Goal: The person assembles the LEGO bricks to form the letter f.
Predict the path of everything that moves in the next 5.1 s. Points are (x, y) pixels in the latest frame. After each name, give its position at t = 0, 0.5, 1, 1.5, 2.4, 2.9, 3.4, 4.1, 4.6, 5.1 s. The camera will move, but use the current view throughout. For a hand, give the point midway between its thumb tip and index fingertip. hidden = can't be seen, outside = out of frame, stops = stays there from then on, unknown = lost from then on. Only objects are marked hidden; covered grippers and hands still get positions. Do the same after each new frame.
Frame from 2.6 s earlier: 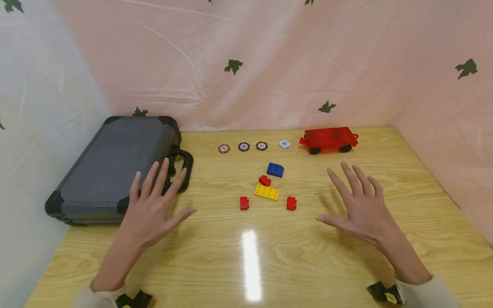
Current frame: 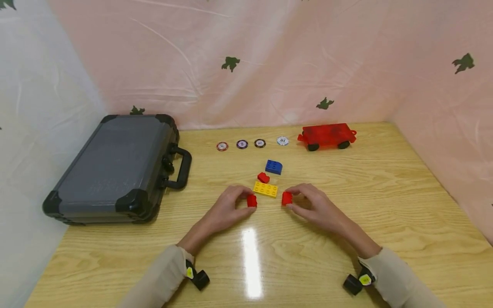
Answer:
small red brick: (287, 198) (281, 200) (273, 200) (265, 200) (261, 200) stops
right hand: (289, 201) (281, 202) (273, 202) (265, 204) (260, 203) stops

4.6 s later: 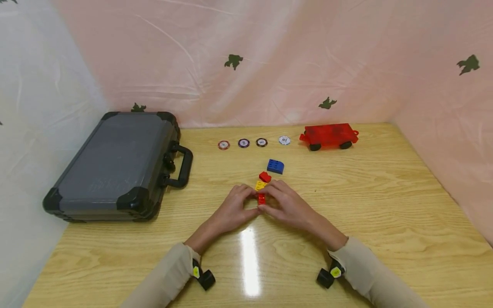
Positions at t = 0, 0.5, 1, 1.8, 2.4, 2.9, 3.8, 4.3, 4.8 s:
long yellow brick: (260, 185) (260, 185) (260, 185) (260, 185) (260, 185) (267, 188) (268, 185) (269, 186) (267, 194)
right hand: (259, 201) (260, 201) (259, 202) (259, 201) (270, 191) (272, 191) (272, 188) (274, 190) (272, 196)

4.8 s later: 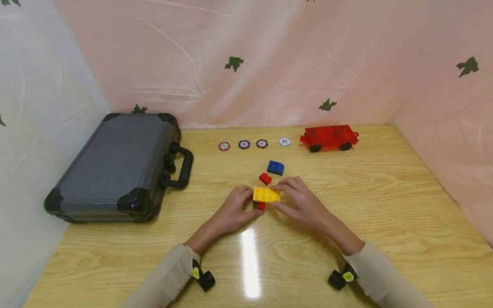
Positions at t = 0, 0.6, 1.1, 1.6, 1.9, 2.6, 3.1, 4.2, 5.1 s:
right hand: (272, 197) (271, 200) (271, 202) (270, 201) (270, 201) (270, 201) (272, 193) (268, 180) (265, 178)

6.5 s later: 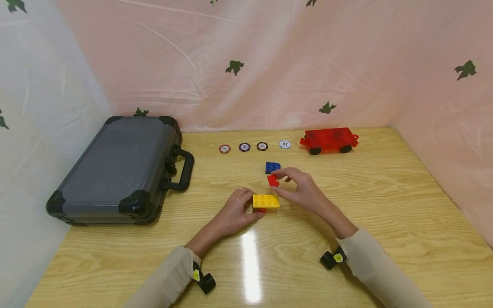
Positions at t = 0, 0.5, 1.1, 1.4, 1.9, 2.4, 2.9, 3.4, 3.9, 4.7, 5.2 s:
small red brick: (273, 181) (269, 189) (265, 196) stops
right hand: (273, 183) (269, 192) (265, 198) (264, 199) (263, 198) (263, 198) (263, 199) (263, 199) (262, 199) (262, 197) (271, 181)

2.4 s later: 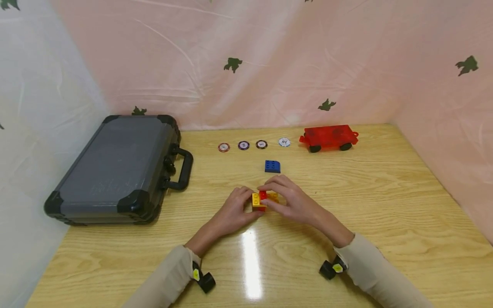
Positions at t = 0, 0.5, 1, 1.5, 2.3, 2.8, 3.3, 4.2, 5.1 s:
long yellow brick: (257, 200) (257, 200) (257, 200) (257, 200) (257, 200) (267, 200) stops
right hand: (262, 197) (262, 197) (262, 198) (261, 198) (262, 196) (270, 179) (275, 168) stops

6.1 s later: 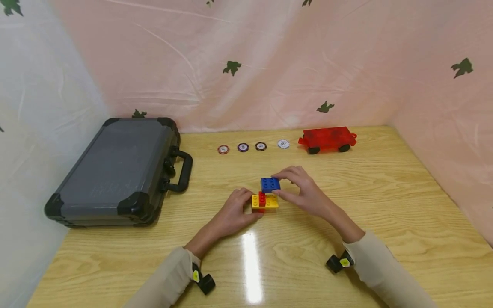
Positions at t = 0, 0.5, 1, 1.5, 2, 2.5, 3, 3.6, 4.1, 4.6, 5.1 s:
blue curved brick: (270, 185) (268, 191) stops
right hand: (274, 187) (273, 192) (273, 195) (271, 196) (271, 196) (271, 196) (271, 195) (275, 200) stops

